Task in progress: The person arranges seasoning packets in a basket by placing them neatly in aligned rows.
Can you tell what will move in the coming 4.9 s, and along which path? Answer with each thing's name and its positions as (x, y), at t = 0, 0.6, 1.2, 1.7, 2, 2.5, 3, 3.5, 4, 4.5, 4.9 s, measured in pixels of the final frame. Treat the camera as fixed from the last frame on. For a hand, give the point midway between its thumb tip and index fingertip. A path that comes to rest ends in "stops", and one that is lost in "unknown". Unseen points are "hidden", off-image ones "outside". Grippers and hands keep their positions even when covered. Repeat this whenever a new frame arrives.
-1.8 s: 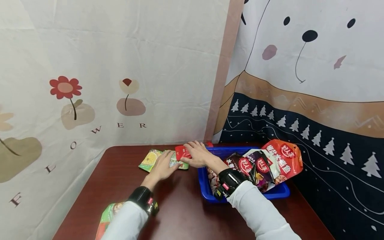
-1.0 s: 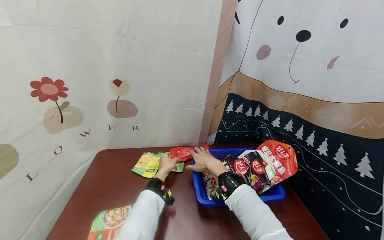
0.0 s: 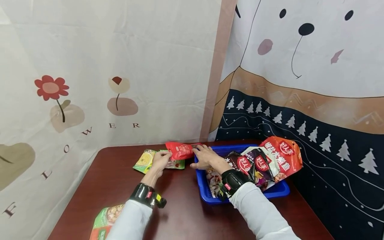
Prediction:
red dried chili pouch: (182, 151) (171, 156) (164, 169) (172, 173) (177, 173) (180, 175) (179, 174) (177, 166) (176, 155) (176, 152) (182, 153)
left hand: (172, 154) (156, 155) (148, 152) (155, 151) (160, 150) (163, 150) (174, 166) (172, 158) (175, 151) (177, 148) (183, 150)
right hand: (192, 158) (198, 162) (196, 161) (181, 176) (181, 183) (184, 186) (184, 185) (188, 172) (183, 168) stops

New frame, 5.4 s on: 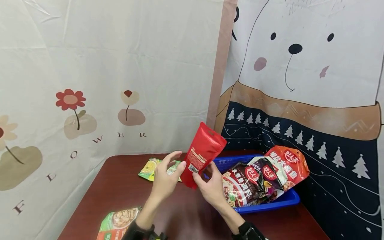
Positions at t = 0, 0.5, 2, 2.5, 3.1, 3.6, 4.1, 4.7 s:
red dried chili pouch: (202, 155) (204, 160) (203, 162) (201, 167) (205, 167) (210, 167) (226, 165) (232, 162)
left hand: (184, 158) (187, 175) (187, 176) (187, 180) (193, 179) (198, 184) (210, 177) (216, 177)
right hand: (197, 167) (200, 171) (206, 168) (209, 156) (211, 158) (216, 157) (233, 155) (236, 157)

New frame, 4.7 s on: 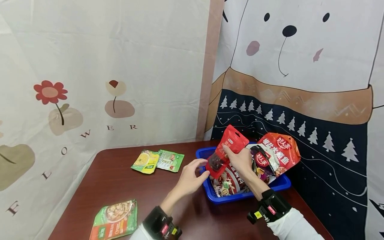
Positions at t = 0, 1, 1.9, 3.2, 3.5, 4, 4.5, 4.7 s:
red dried chili pouch: (226, 152) (217, 153) (214, 155) (223, 153) (225, 153) (231, 154) stops
dark brown fish seasoning packet: (230, 180) (230, 180) (234, 174) (239, 169) (239, 170) (240, 173) stops
left hand: (209, 168) (218, 158) (215, 154) (224, 151) (224, 154) (223, 160) stops
right hand: (229, 147) (217, 155) (255, 166) (257, 156) (256, 158) (258, 157) (257, 160) (257, 160)

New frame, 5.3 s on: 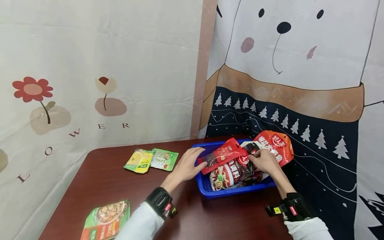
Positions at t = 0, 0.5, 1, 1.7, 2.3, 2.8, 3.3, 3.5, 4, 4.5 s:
red dried chili pouch: (223, 156) (209, 159) stops
dark brown fish seasoning packet: (231, 173) (213, 179) stops
left hand: (207, 157) (177, 164) (142, 172) (127, 178) (152, 164) (159, 165) (162, 170) (163, 171) (162, 173) (160, 169)
right hand: (253, 159) (238, 150) (211, 159) (164, 175) (159, 168) (162, 170) (166, 174) (170, 175) (172, 176) (172, 168)

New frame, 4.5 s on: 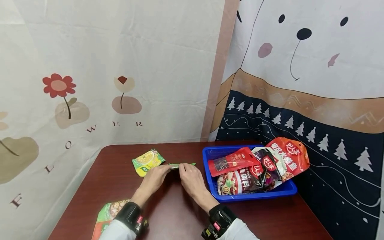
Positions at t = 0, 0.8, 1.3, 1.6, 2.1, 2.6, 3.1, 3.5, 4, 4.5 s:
small green and brown soup packet: (178, 167) (180, 167) (189, 170) (202, 173) (222, 167) (234, 167) (235, 175) (231, 177) stops
left hand: (171, 170) (169, 167) (177, 169) (191, 169) (210, 159) (214, 157) (219, 173) (219, 175) (225, 178) (227, 176)
right hand: (183, 169) (187, 158) (199, 164) (208, 169) (227, 163) (241, 163) (241, 172) (237, 179) (238, 178) (241, 176)

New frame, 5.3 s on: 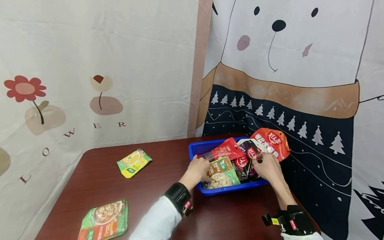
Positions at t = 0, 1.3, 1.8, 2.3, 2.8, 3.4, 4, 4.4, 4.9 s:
small green and brown soup packet: (221, 173) (222, 174) (226, 174) (231, 173) stops
dark brown fish seasoning packet: (239, 167) (240, 164) (242, 164) (242, 159) (246, 163) (248, 162) (252, 154) stops
black and purple seasoning packet: (251, 157) (252, 153) (252, 143) (248, 137) (258, 142) (261, 143) (266, 150) stops
white-edged seasoning packet: (257, 145) (251, 141) (256, 135) (253, 131) (264, 135) (268, 137) (274, 143) stops
large orange-red seasoning packet: (272, 144) (272, 144) (276, 144) (280, 146) (282, 144) (283, 141) (284, 145) stops
left hand: (211, 179) (209, 174) (215, 173) (223, 170) (225, 172) (222, 176) (223, 175) (222, 176) (221, 178)
right hand: (258, 160) (253, 163) (255, 153) (251, 149) (261, 148) (265, 148) (245, 169) (247, 169) (244, 171)

